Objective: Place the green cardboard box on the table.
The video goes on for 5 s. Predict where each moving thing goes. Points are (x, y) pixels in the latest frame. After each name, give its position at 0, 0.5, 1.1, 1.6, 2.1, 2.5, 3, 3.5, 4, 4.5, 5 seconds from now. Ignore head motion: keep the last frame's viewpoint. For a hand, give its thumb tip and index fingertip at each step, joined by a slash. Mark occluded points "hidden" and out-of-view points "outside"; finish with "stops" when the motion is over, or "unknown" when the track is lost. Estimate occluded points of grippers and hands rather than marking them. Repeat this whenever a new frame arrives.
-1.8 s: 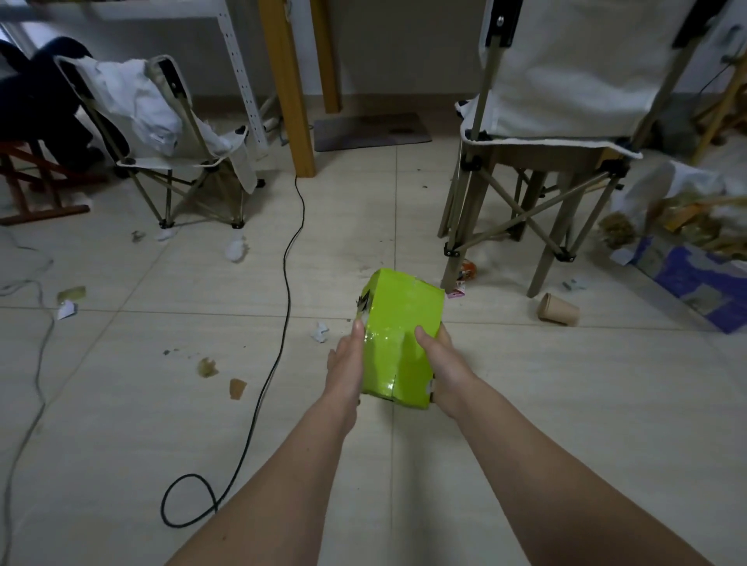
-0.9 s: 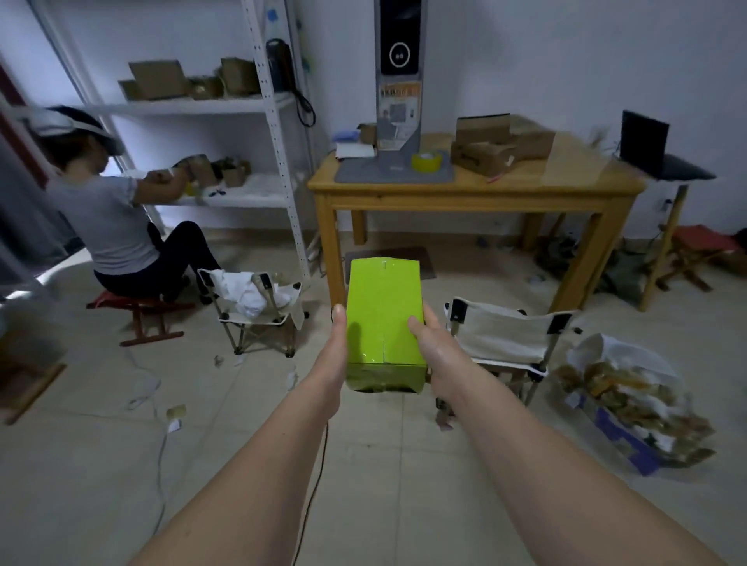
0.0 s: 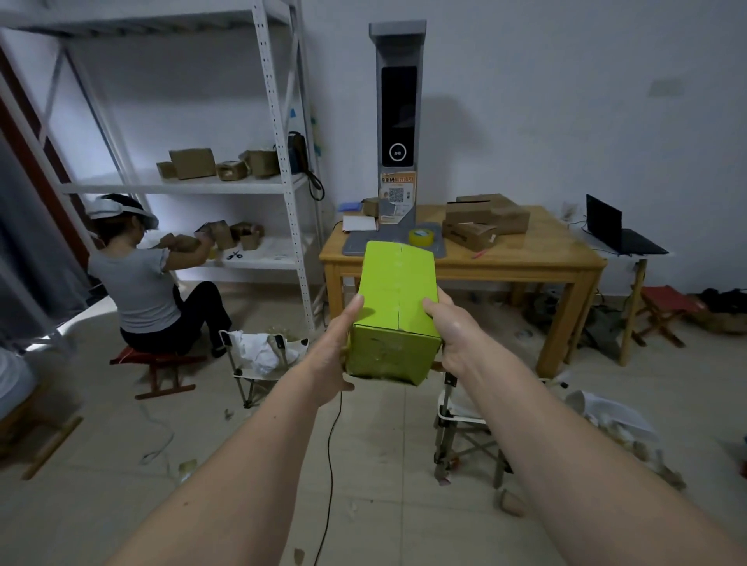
green cardboard box: (396, 313) (336, 293) (360, 248) (377, 227) (377, 210) (367, 193) (373, 192) (401, 179) (412, 177) (414, 169) (430, 161)
left hand: (368, 299)/(371, 315) (313, 300)/(318, 303) (341, 244)/(350, 260) (361, 223)/(368, 235) (366, 204)/(364, 218) (356, 190)/(360, 195) (363, 188)/(366, 197) (391, 176)/(394, 185) (403, 174)/(405, 178) (405, 167)/(407, 174) (421, 157)/(425, 169)
right hand: (424, 303)/(422, 286) (385, 284)/(397, 294) (396, 236)/(363, 253) (398, 217)/(386, 235) (395, 198)/(383, 215) (380, 185)/(373, 201) (385, 181)/(379, 197) (411, 172)/(407, 184) (424, 174)/(419, 181) (423, 168)/(419, 173) (438, 160)/(432, 170)

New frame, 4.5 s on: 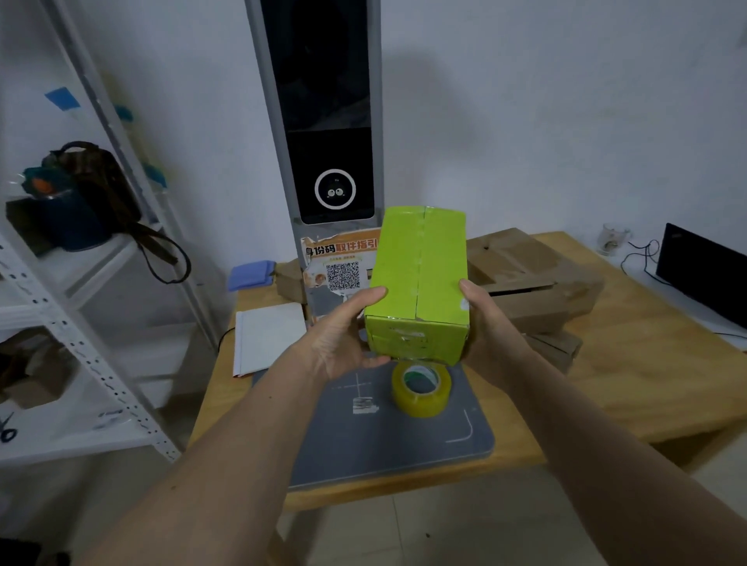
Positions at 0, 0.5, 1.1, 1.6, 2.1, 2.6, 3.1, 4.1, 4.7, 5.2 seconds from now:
green cardboard box: (419, 285) (451, 240) (476, 207) (506, 203) (526, 200) (499, 224) (504, 225) (554, 318) (576, 319) (553, 334)
left hand: (394, 297)/(394, 295) (437, 245)/(433, 255) (461, 202)/(460, 222) (492, 198)/(486, 220) (524, 216)/(510, 218) (499, 245)/(483, 237) (503, 251)/(494, 239) (506, 345)/(517, 352) (603, 387)/(522, 336) (532, 363)/(515, 353)
right hand: (455, 286)/(427, 284) (479, 239)/(450, 252) (503, 207)/(477, 216) (532, 205)/(508, 207) (555, 202)/(527, 208) (519, 235)/(507, 238) (529, 234)/(511, 234) (603, 330)/(573, 310) (562, 339)/(610, 299) (603, 337)/(586, 328)

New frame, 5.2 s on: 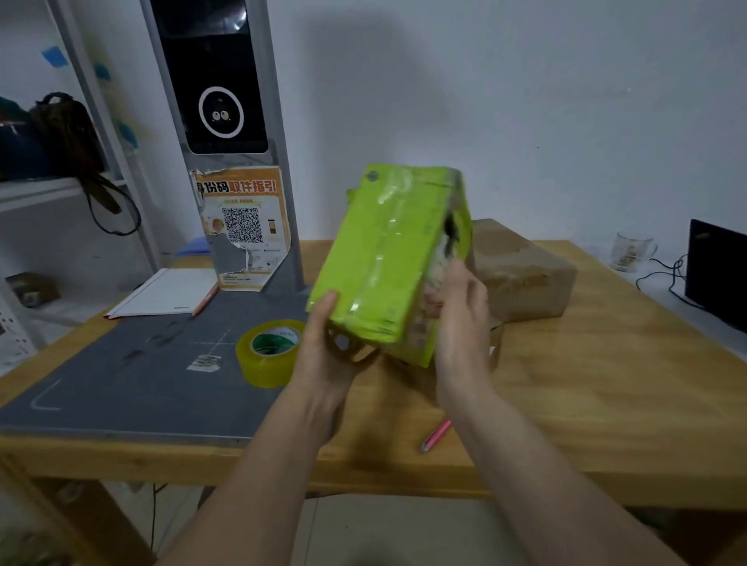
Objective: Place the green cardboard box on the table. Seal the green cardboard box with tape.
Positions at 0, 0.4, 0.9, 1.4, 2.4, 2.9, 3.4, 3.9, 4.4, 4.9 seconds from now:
green cardboard box: (393, 264) (392, 295) (384, 350) (348, 401) (398, 396) (427, 396) (423, 384) (421, 388) (420, 395) (418, 395)
pink utility knife: (439, 433) (439, 433) (439, 433) (439, 433) (490, 418) (517, 410) (500, 388) stops
small brown cardboard box with black lettering: (467, 356) (467, 356) (467, 356) (455, 342) (461, 322) stops
left hand: (346, 297)/(360, 300) (315, 310)/(371, 324) (318, 323)/(349, 346) (327, 369)/(341, 368) (381, 354)/(382, 371) (397, 356)/(408, 368) (405, 359)/(414, 382) (359, 345)/(354, 330) (373, 359)/(371, 341) (363, 336)/(373, 320)
right hand: (446, 262)/(455, 269) (439, 273)/(439, 283) (423, 315)/(437, 293) (432, 351)/(411, 358) unknown

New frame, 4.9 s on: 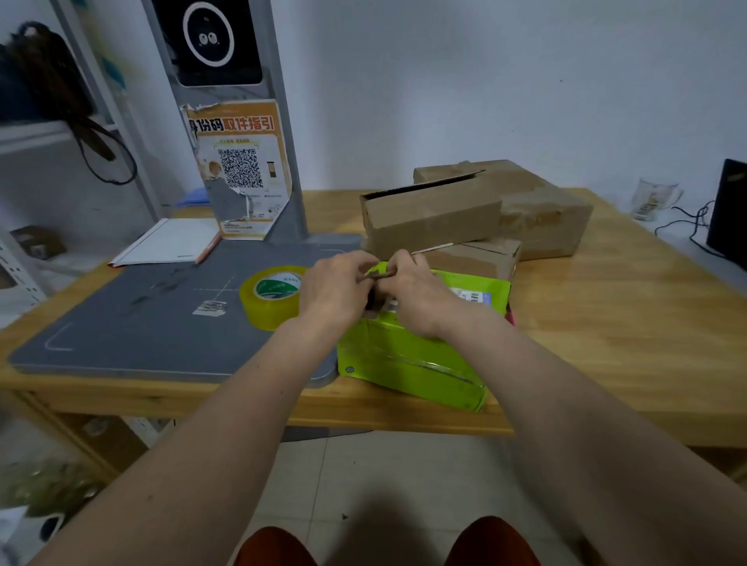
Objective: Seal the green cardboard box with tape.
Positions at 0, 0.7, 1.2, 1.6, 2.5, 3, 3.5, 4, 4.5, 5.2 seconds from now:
left hand: (367, 276)/(377, 260) (374, 298)/(373, 302) (371, 308)/(379, 305) (366, 304)/(362, 294) (351, 317)/(365, 315) (364, 316)/(367, 300) (357, 321)/(360, 309) (361, 314)/(377, 299) (365, 304)/(378, 303) (364, 306)/(366, 282)
right hand: (402, 295)/(372, 294) (403, 297)/(390, 300) (399, 297)/(384, 300) (398, 295)/(389, 295) (396, 301)/(371, 305) (409, 305)/(379, 314) (405, 306)/(377, 314) (411, 301)/(379, 307) (385, 307)/(381, 300) (378, 310)/(381, 308)

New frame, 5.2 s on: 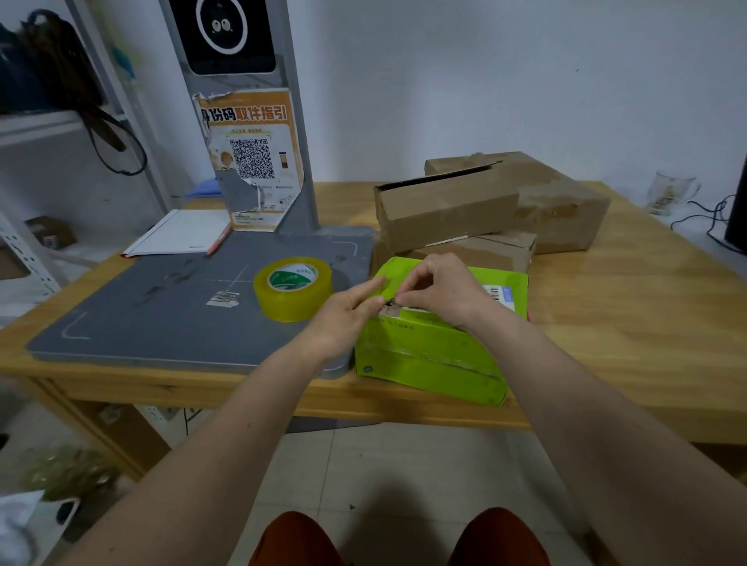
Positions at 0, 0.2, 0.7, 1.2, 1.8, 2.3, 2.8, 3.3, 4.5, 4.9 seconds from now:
green cardboard box: (441, 331) (443, 331) (453, 322) (448, 317) (448, 317) (448, 317) (448, 317) (448, 317) (448, 317) (450, 323)
yellowish roll of packing tape: (293, 289) (293, 289) (293, 289) (293, 289) (291, 286) (296, 291) (270, 233) (380, 210) (477, 265) (461, 326)
left hand: (381, 297)/(382, 273) (389, 294)/(371, 266) (388, 294)/(368, 273) (297, 308)/(245, 265) (242, 313)/(224, 270) (238, 314)/(262, 288) (210, 227)/(222, 213) (317, 169)/(320, 176) (378, 224)/(380, 236) (395, 278)/(400, 287)
right hand: (395, 301)/(399, 299) (415, 286)/(407, 284) (415, 289)/(420, 302) (351, 265)/(344, 265) (282, 311)/(289, 291) (285, 313)/(291, 291) (257, 257)/(270, 225) (371, 216)/(378, 206) (496, 276)/(514, 269) (489, 339)/(485, 318)

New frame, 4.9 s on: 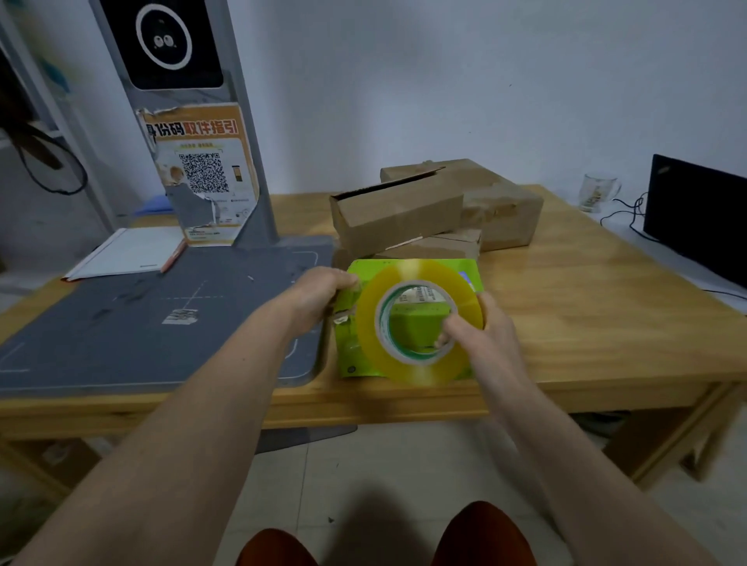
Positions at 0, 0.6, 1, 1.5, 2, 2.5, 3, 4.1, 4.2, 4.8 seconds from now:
green cardboard box: (409, 320) (450, 311) (446, 299) (443, 297) (429, 304) (404, 303) (400, 304) (402, 302) (403, 301) (395, 302)
yellowish roll of packing tape: (418, 322) (491, 328) (483, 322) (504, 290) (516, 303) (491, 281) (499, 258) (506, 300) (505, 302) (497, 314)
left hand: (354, 282)/(359, 290) (405, 280)/(397, 291) (421, 247)/(410, 257) (435, 245)/(423, 254) (428, 270)/(408, 274) (387, 271)/(357, 278) (375, 232)/(379, 245) (370, 258)/(361, 270) (371, 259)/(362, 270) (365, 273)/(318, 260)
right hand: (442, 330)/(439, 311) (501, 340)/(506, 300) (487, 335)/(497, 304) (504, 300)/(515, 280) (524, 305)/(538, 287) (502, 289)/(513, 260) (516, 262)/(528, 226) (517, 289)/(515, 248) (518, 293)/(515, 250) (505, 303)/(509, 266)

